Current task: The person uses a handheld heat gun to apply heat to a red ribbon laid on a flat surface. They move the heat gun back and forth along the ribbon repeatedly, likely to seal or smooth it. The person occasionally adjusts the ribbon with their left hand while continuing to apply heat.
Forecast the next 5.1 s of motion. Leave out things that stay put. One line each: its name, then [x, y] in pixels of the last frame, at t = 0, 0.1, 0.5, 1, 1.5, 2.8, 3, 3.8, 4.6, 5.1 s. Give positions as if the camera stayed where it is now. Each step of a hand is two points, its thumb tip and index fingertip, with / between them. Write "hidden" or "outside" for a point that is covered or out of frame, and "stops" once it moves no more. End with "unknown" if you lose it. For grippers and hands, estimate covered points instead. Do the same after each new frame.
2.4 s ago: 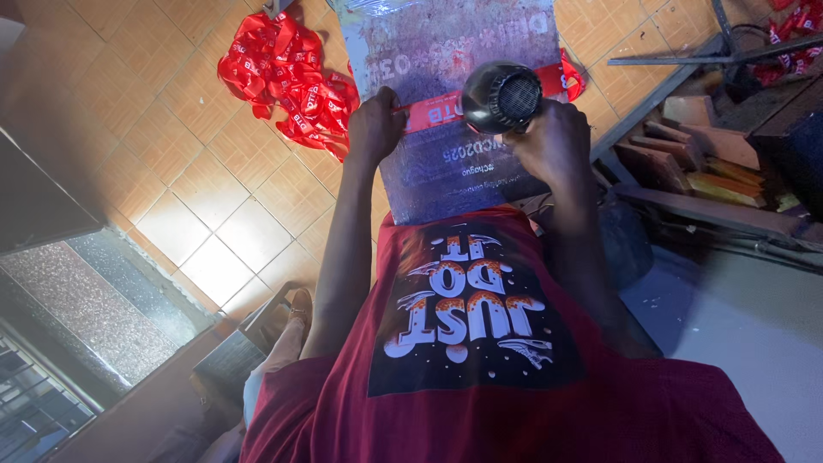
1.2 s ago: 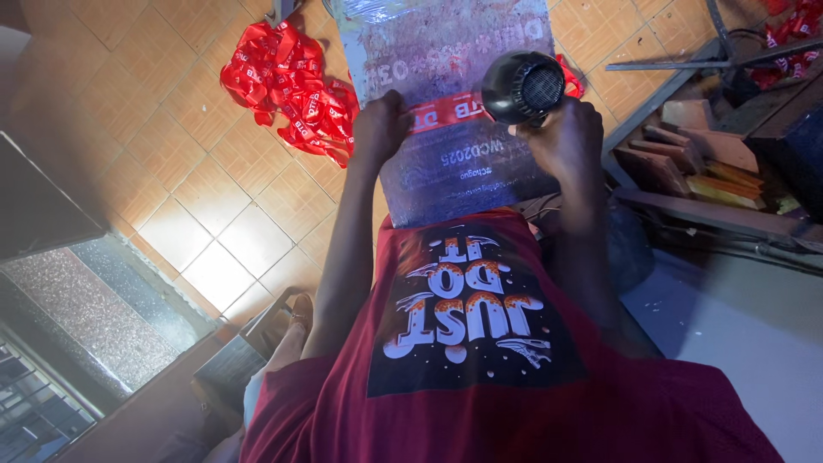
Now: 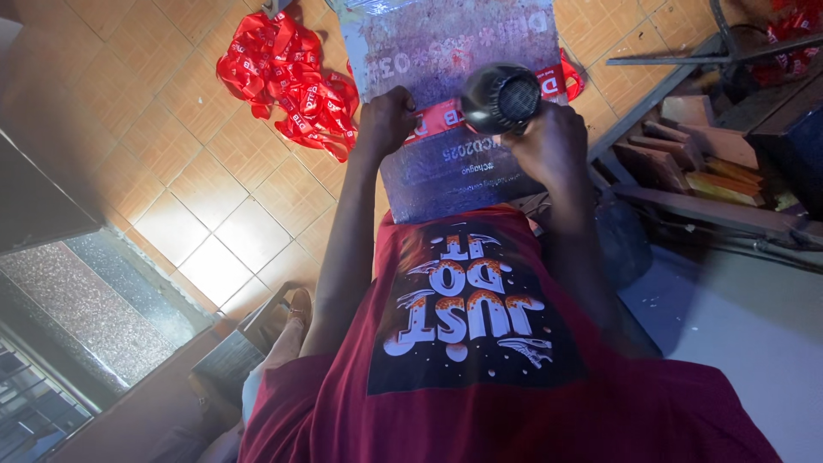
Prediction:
black hair-dryer-style heat gun: [500, 99] [490, 101] [510, 104] [502, 110] [537, 90] [497, 99] [506, 104] [507, 98] [525, 91] [476, 97]
red ribbon with white DTB print: [449, 114] [439, 118] [455, 112] [448, 114] [470, 108] [447, 110] [451, 109] [454, 108] [463, 111] [430, 121]
left hand: [416, 121]/[409, 110] [415, 122]/[410, 110] [414, 125]/[408, 112] [415, 122]/[410, 119] [428, 117]/[420, 106] [406, 115]/[396, 109] [406, 114]/[397, 109] [410, 119]/[399, 107] [404, 130]/[397, 124] [415, 124]/[401, 119]
right hand: [500, 132]/[521, 129] [494, 133]/[513, 130] [508, 138]/[535, 135] [501, 141]/[525, 137] [533, 129]/[553, 129] [501, 131]/[522, 129] [510, 136]/[530, 137] [508, 135]/[532, 132] [525, 131]/[547, 125] [485, 128]/[500, 127]

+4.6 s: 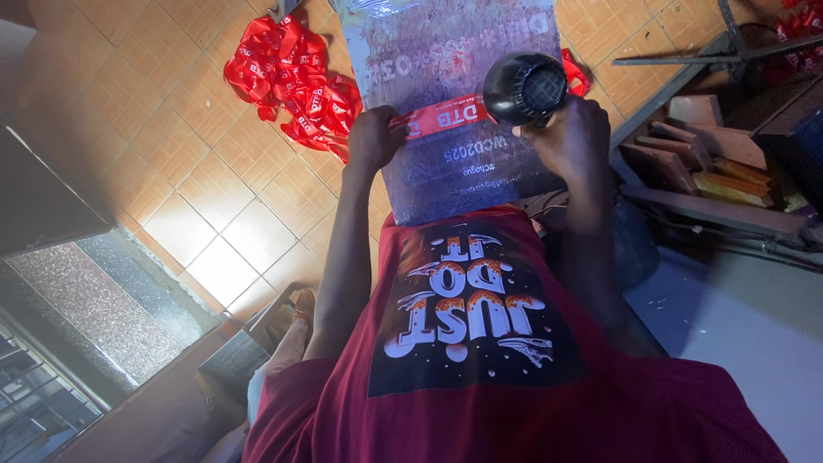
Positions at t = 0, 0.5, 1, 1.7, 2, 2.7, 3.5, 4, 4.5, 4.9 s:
black hair-dryer-style heat gun: [525, 89] [475, 96] [505, 98] [470, 121] [516, 108] [474, 117] [527, 85] [472, 101] [513, 99] [470, 122]
red ribbon with white DTB print: [464, 111] [431, 120] [454, 114] [427, 121] [463, 112] [427, 122] [466, 100] [428, 124] [461, 115] [427, 123]
left hand: [405, 130]/[398, 123] [416, 124]/[403, 118] [414, 126]/[404, 121] [415, 125]/[403, 121] [415, 125]/[404, 120] [413, 123]/[402, 120] [421, 101]/[413, 102] [406, 124]/[398, 119] [411, 125]/[401, 120] [412, 121]/[402, 118]
right hand: [524, 129]/[547, 123] [484, 126]/[499, 126] [510, 131]/[531, 132] [484, 149]/[498, 148] [520, 136]/[541, 137] [485, 146]/[501, 143] [518, 125]/[542, 115] [482, 129]/[497, 125] [512, 133]/[536, 135] [482, 148]/[497, 143]

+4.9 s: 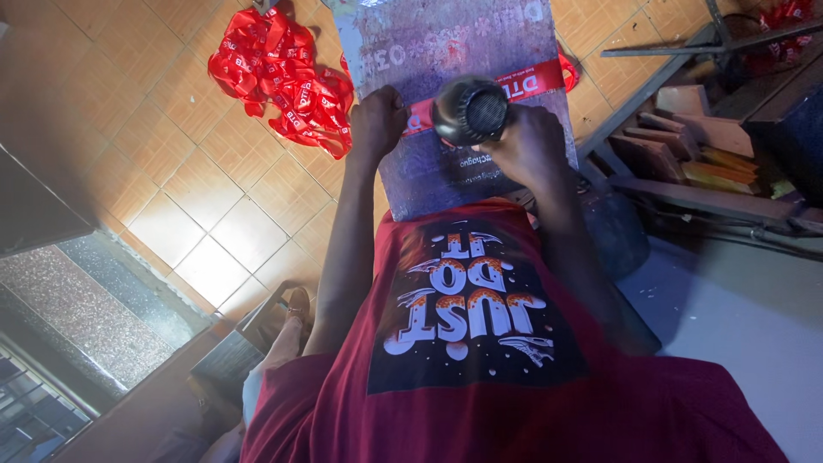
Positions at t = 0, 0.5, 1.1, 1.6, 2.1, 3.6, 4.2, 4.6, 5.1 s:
black hair-dryer-style heat gun: [469, 112] [535, 92] [475, 112] [532, 86] [510, 90] [489, 108] [474, 106] [461, 111] [456, 127]
red ribbon with white DTB print: [423, 114] [463, 101] [521, 85] [461, 99] [449, 93] [464, 68] [440, 79] [449, 70] [470, 79]
left hand: [408, 113]/[397, 110] [403, 110]/[394, 109] [420, 98]/[418, 99] [418, 85]/[415, 96] [399, 83]/[395, 93] [389, 92]/[387, 96] [389, 95]/[384, 99] [387, 88]/[389, 90] [391, 84]/[397, 95]
right hand: [481, 138]/[496, 133] [522, 135]/[551, 127] [479, 148]/[503, 135] [516, 128]/[544, 122] [502, 130]/[529, 121] [471, 151]/[478, 139] [455, 138]/[462, 137] [454, 158]/[462, 141] [465, 181]/[484, 159]

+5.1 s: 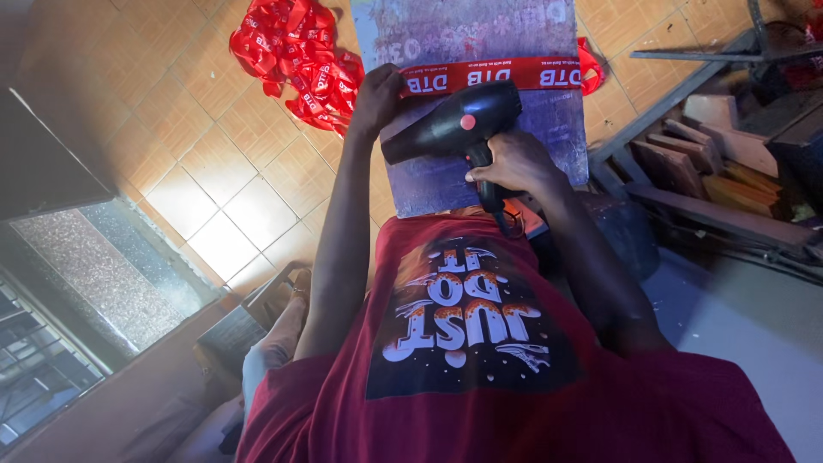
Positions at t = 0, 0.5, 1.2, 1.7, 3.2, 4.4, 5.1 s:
black hair-dryer-style heat gun: [463, 123] [458, 126] [458, 126] [458, 126] [458, 126] [499, 115] [530, 71]
red ribbon with white DTB print: [481, 75] [465, 77] [448, 86] [452, 79] [464, 75] [464, 73] [437, 83]
left hand: [399, 75]/[406, 87] [389, 76]/[385, 88] [375, 88]/[357, 88] [384, 94]/[366, 93] [377, 86]/[360, 91] stops
right hand: [468, 179]/[490, 158] [495, 67]/[500, 59] [501, 59]/[517, 73] [505, 57]/[521, 66] [506, 120]/[515, 126] [479, 161]/[473, 155] [495, 113]/[500, 121]

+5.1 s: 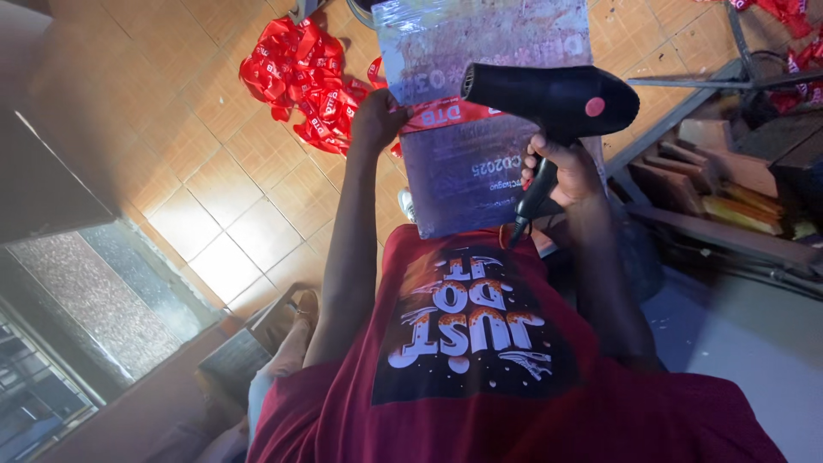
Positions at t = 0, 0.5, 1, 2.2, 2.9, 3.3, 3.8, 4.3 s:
black hair-dryer-style heat gun: [563, 102] [534, 92] [469, 105] [475, 97] [468, 83] [464, 103] [495, 96] [533, 89]
red ribbon with white DTB print: [465, 111] [449, 119] [528, 97] [430, 114] [425, 114] [516, 95] [446, 111] [475, 112]
left hand: [412, 112]/[394, 114] [407, 114]/[391, 115] [399, 104]/[389, 121] [399, 103]/[394, 114] [400, 107]/[397, 113] [399, 108]/[395, 114] [412, 112]/[402, 110] [399, 123]/[395, 115]
right hand: [530, 139]/[534, 148] [506, 134]/[521, 113] [467, 142]/[478, 136] [477, 133]/[499, 131] [479, 120]/[494, 119] [475, 138]/[494, 140] [501, 133]/[524, 133] [529, 129]/[548, 129]

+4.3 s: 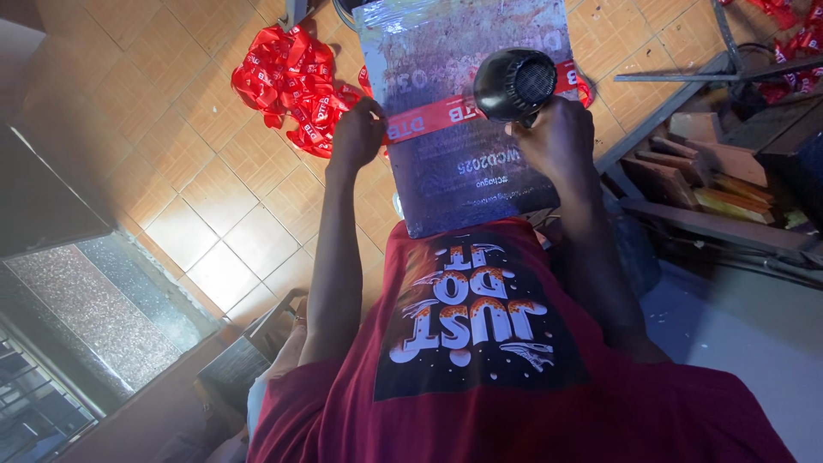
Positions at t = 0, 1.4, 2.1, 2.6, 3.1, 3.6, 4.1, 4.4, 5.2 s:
black hair-dryer-style heat gun: [514, 85] [454, 105] [489, 105] [481, 106] [484, 98] [498, 76] [531, 79] [486, 86] [496, 108]
red ribbon with white DTB print: [460, 111] [504, 92] [440, 114] [434, 115] [436, 115] [450, 111] [468, 110] [439, 117] [543, 88]
left hand: [386, 125]/[382, 117] [410, 117]/[402, 106] [410, 116]/[402, 106] [407, 113]/[401, 106] [407, 114]/[401, 107] [425, 117]/[418, 106] [401, 120]/[396, 113] [412, 124]/[404, 109] [420, 122]/[407, 107]
right hand: [511, 125]/[531, 124] [472, 134]/[489, 134] [497, 139]/[515, 138] [495, 136]/[509, 135] [497, 131]/[510, 128] [501, 114]/[520, 110] [530, 121]/[545, 118] [495, 124]/[509, 121] [505, 142]/[519, 137]

